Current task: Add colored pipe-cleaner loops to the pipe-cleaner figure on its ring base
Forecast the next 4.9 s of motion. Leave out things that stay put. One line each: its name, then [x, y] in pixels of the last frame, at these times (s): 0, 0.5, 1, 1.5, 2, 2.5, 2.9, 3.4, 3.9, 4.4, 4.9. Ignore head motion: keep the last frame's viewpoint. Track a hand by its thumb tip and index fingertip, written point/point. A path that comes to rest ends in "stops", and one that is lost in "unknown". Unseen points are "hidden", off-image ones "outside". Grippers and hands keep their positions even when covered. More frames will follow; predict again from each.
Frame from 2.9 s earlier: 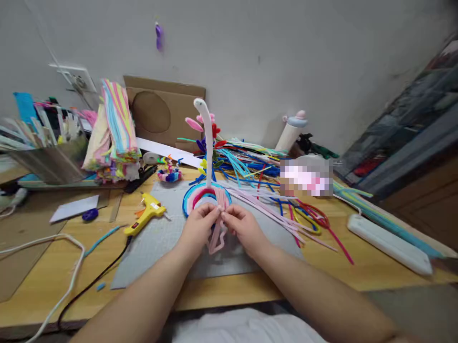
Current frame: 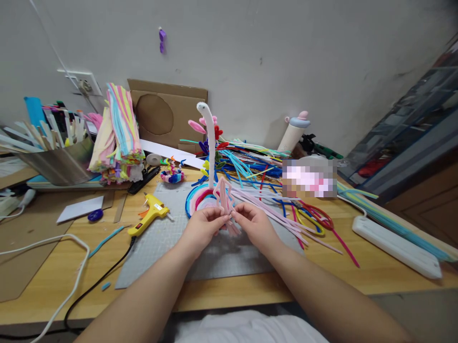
folded light pink pipe-cleaner bundle: [225, 202] [224, 202] [224, 204] [217, 198] [215, 201] [213, 201] [218, 202] [218, 202] [211, 209] stops
left hand: [233, 216]/[232, 218] [232, 217]/[230, 216] [232, 218]/[229, 218] [229, 213]/[224, 213] [231, 217]/[228, 214] [229, 214]/[225, 215] [229, 219]/[224, 214] [228, 215]/[227, 210] [203, 194]/[202, 194] [203, 195]/[203, 198] [202, 194]/[200, 200]
right hand: [231, 212]/[233, 215] [230, 215]/[231, 218] [230, 213]/[232, 216] [228, 218]/[227, 220] [229, 216]/[229, 218] [230, 217]/[230, 220] [224, 217]/[218, 217] [224, 216]/[218, 213] [225, 221]/[222, 226] [226, 218]/[223, 223] [231, 211]/[229, 218]

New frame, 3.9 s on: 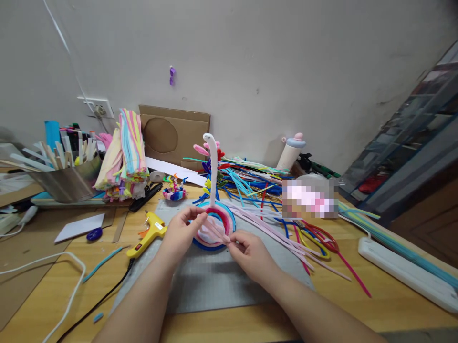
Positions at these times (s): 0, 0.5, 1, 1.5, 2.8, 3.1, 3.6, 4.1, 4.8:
folded light pink pipe-cleaner bundle: [214, 230] [215, 229] [216, 227] [214, 227] [218, 220] [218, 221] [215, 228] stops
left hand: [206, 215]/[205, 214] [207, 216]/[206, 218] [206, 214]/[203, 220] [203, 211]/[202, 214] [231, 230]/[226, 232] [229, 231]/[228, 232] [220, 224]/[223, 227] [229, 235]/[227, 230] [222, 228]/[225, 225]
right hand: [229, 243]/[225, 248] [229, 239]/[227, 245] [234, 233]/[232, 240] [230, 237]/[232, 247] [230, 237]/[228, 246] [231, 238]/[229, 246] [228, 242]/[227, 251] [229, 240]/[228, 249] [231, 238]/[231, 247]

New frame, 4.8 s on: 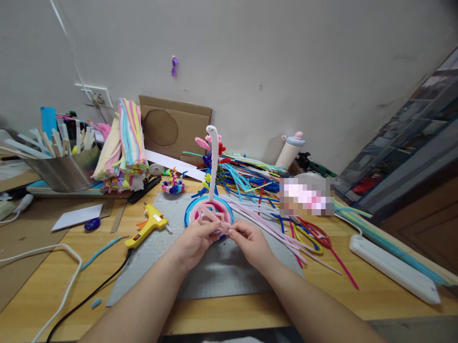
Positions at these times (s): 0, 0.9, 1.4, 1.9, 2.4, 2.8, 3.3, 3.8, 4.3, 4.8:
folded light pink pipe-cleaner bundle: [214, 220] [216, 223] [216, 220] [222, 211] [221, 211] [221, 211] [220, 213] [215, 222] [215, 219] [218, 221]
left hand: [221, 219]/[223, 217] [209, 210]/[213, 212] [206, 208]/[208, 210] [227, 222]/[221, 221] [229, 225]/[225, 228] [230, 226]/[225, 228] [224, 220]/[220, 218] [207, 208]/[206, 211] [203, 205]/[200, 209] [209, 208]/[212, 206]

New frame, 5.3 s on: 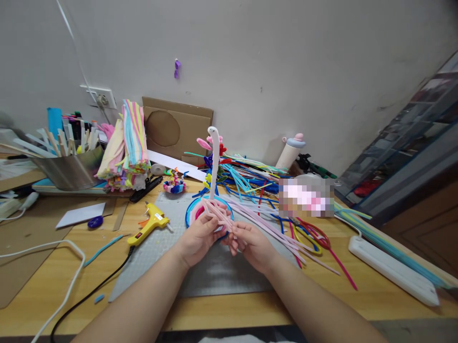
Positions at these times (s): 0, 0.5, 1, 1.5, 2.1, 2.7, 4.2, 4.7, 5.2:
folded light pink pipe-cleaner bundle: [219, 214] [229, 208] [242, 201] [222, 212] [214, 219] [212, 222] [216, 222] [217, 226] [224, 235]
left hand: [218, 218]/[225, 210] [207, 207]/[220, 204] [228, 227]/[224, 222] [204, 204]/[213, 214] [229, 226]/[227, 227] [222, 219]/[220, 219] [206, 205]/[204, 212] [218, 218]/[217, 203] [225, 239]/[225, 239]
right hand: [232, 229]/[232, 238] [238, 221]/[237, 231] [247, 214]/[243, 221] [233, 224]/[233, 234] [228, 230]/[225, 238] [227, 232]/[227, 242] [228, 229]/[230, 240] [227, 232]/[230, 242] [230, 240]/[228, 249]

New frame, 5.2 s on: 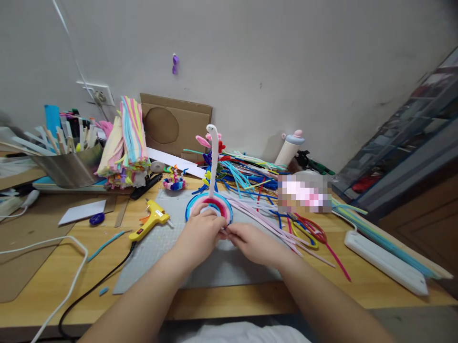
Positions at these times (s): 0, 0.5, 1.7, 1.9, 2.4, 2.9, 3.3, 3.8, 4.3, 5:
folded light pink pipe-cleaner bundle: [223, 231] [230, 234] [216, 237] [216, 237] [213, 247] [214, 256] [227, 247] [222, 246] [221, 238] [221, 224]
left hand: [224, 234]/[224, 234] [236, 236]/[229, 243] [230, 224]/[228, 233] [229, 220]/[228, 228] [233, 227]/[226, 236] [234, 246]/[228, 253] [233, 252]/[229, 256] [234, 239]/[231, 247] [232, 228]/[233, 235] [231, 219]/[222, 227]
right hand: [229, 236]/[226, 243] [233, 237]/[236, 237] [233, 221]/[228, 220] [233, 222]/[229, 223] [235, 231]/[227, 232] [230, 241]/[230, 249] [231, 246]/[233, 243] [233, 236]/[234, 232] [232, 225]/[227, 230] [234, 230]/[229, 232]

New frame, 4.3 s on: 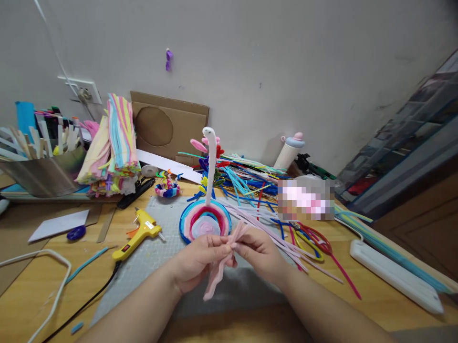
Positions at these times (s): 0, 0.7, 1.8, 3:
folded light pink pipe-cleaner bundle: [221, 261] [221, 241] [236, 264] [213, 265]
left hand: [234, 248]/[236, 256] [233, 236]/[222, 245] [238, 268]/[231, 278] unknown
right hand: [234, 246]/[228, 251] [235, 249]/[230, 251] [236, 263]/[240, 253] [235, 252]/[232, 254]

